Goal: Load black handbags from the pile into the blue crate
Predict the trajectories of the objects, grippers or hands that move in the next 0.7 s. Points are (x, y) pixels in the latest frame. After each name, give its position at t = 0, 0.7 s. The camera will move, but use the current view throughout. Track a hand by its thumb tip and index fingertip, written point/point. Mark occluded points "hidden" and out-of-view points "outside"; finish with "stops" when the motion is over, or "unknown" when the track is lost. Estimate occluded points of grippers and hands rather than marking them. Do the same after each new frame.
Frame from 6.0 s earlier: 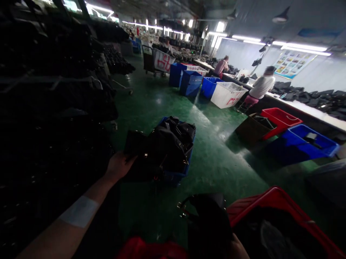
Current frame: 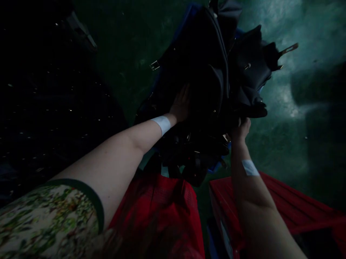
black handbag: (199, 97) (191, 113)
left hand: (191, 106)/(192, 90) (175, 140)/(171, 139)
right hand: (240, 118)/(243, 117) (179, 141)/(184, 142)

